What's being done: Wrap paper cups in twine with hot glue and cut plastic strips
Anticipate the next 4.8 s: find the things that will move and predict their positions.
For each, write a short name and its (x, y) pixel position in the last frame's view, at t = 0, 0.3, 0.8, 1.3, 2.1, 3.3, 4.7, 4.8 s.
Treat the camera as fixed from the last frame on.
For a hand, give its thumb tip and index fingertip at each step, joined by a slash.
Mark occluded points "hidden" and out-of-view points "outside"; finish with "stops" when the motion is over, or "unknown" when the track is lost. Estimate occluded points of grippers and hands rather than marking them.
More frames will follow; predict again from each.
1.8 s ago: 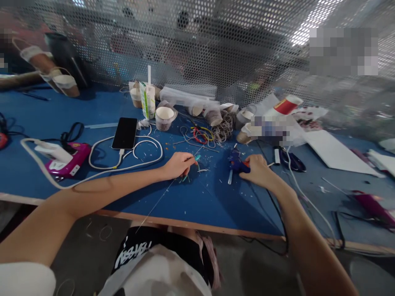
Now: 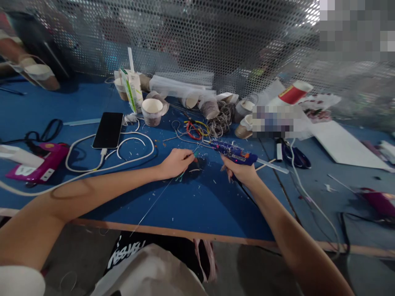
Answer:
left hand: (241, 155)/(241, 164) (241, 155)/(242, 165) (242, 155)/(242, 164) (243, 155)/(243, 164) (242, 156)/(242, 165) (243, 159)/(242, 167) (248, 161)/(243, 162) (248, 161)/(243, 162)

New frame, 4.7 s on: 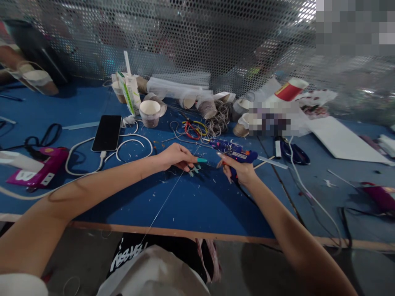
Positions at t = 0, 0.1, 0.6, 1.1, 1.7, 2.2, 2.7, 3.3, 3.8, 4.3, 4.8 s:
blue hot glue gun: (236, 152) (237, 152) (234, 153) (232, 153) (233, 150) (241, 150) (248, 148) (260, 151) (252, 161) stops
long thin clear plastic strip: (173, 188) (174, 188) (174, 188) (176, 189) (175, 188) (175, 187) (172, 187) (166, 185) (164, 186) (200, 198) (207, 185)
left hand: (247, 161)/(242, 162) (247, 161)/(242, 162) (246, 160)/(241, 162) (245, 161)/(243, 165) (244, 162)/(242, 166) (245, 161)/(242, 166) (244, 162)/(242, 166) (241, 157)/(241, 162) (242, 156)/(241, 161) (255, 151)/(257, 156) (252, 153)/(248, 156)
right hand: (266, 154)/(270, 168) (266, 153)/(270, 167) (263, 156)/(268, 169) (262, 157)/(266, 170) (267, 156)/(268, 168) (275, 153)/(274, 166) (279, 148)/(277, 158) (301, 157)/(310, 161) (311, 168)/(326, 164) (246, 176)/(245, 189) (251, 177)/(257, 191)

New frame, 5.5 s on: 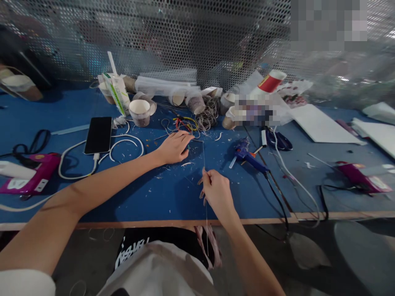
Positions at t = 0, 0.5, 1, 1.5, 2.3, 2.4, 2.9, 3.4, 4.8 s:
long thin clear plastic strip: (205, 181) (205, 181) (207, 179) (209, 149) (200, 133) (201, 134) (201, 132) stops
left hand: (233, 149)/(240, 137) (234, 149)/(243, 139) (233, 146)/(239, 134) (209, 101)/(218, 93) (214, 110)/(215, 88) (209, 109)/(213, 88) (214, 113)/(221, 89) (216, 112)/(217, 101) (214, 109)/(209, 78)
right hand: (249, 169)/(250, 183) (248, 170)/(250, 183) (250, 168)/(251, 182) (261, 149)/(263, 159) (255, 130)/(253, 137) (255, 130)/(254, 137) (257, 131)/(254, 137) stops

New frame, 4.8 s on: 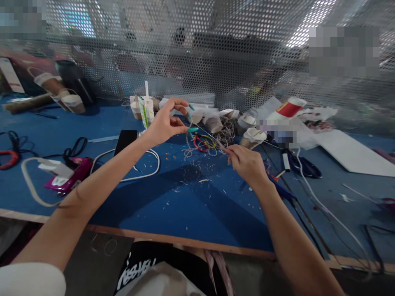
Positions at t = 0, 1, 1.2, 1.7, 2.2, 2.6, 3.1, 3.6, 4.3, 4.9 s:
left hand: (236, 129)/(235, 103) (235, 130)/(236, 105) (235, 130)/(237, 106) (236, 129)/(237, 107) (237, 132)/(235, 101) (234, 131)/(232, 102) (236, 132)/(234, 109) (239, 134)/(240, 106) (240, 124)/(239, 112) (239, 133)/(240, 118)

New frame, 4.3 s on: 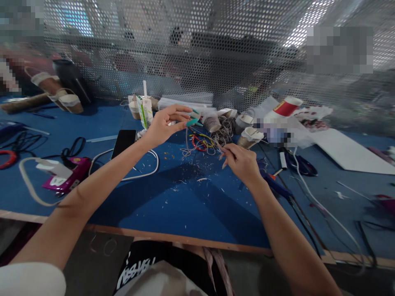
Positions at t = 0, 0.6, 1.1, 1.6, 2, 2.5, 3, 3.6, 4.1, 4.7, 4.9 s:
long thin clear plastic strip: (218, 145) (217, 144) (214, 144) (215, 144) (216, 141) (216, 140) (215, 142) (215, 144) (214, 145) (212, 147) (211, 148)
left hand: (238, 124)/(237, 112) (237, 132)/(238, 118) (242, 139)/(241, 139) (243, 137)/(240, 138) (242, 133)/(239, 135) (244, 132)/(242, 134) (245, 137)/(243, 139) (244, 141)/(242, 142) (241, 138)/(241, 139) (241, 132)/(240, 137) (241, 132)/(240, 137)
right hand: (270, 148)/(267, 154) (269, 147)/(265, 151) (269, 146)/(266, 148) (269, 145)/(267, 148) (272, 145)/(270, 146) (274, 145)/(267, 144) (272, 146)/(269, 147) (270, 148)/(270, 152) (268, 149)/(272, 158) (264, 148)/(266, 156) (261, 150)/(264, 160)

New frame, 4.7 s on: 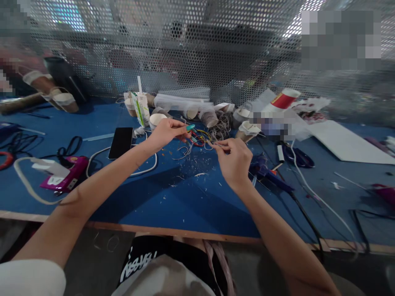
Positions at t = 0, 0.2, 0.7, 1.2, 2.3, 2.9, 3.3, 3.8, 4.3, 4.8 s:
long thin clear plastic strip: (209, 143) (208, 145) (202, 144) (202, 145) (194, 148) (195, 146) (195, 148) (201, 150) stops
left hand: (238, 127)/(237, 132) (238, 127)/(237, 132) (234, 125)/(233, 130) (236, 125)/(236, 130) (227, 131)/(225, 135) (225, 134)/(225, 137) stops
right hand: (262, 143)/(263, 150) (258, 144)/(262, 154) (255, 147)/(251, 149) (256, 147)/(258, 152) (249, 154)/(250, 158) (255, 158)/(254, 162) (254, 157)/(257, 162) (260, 157)/(262, 161) (258, 157)/(261, 161) (264, 156)/(260, 155)

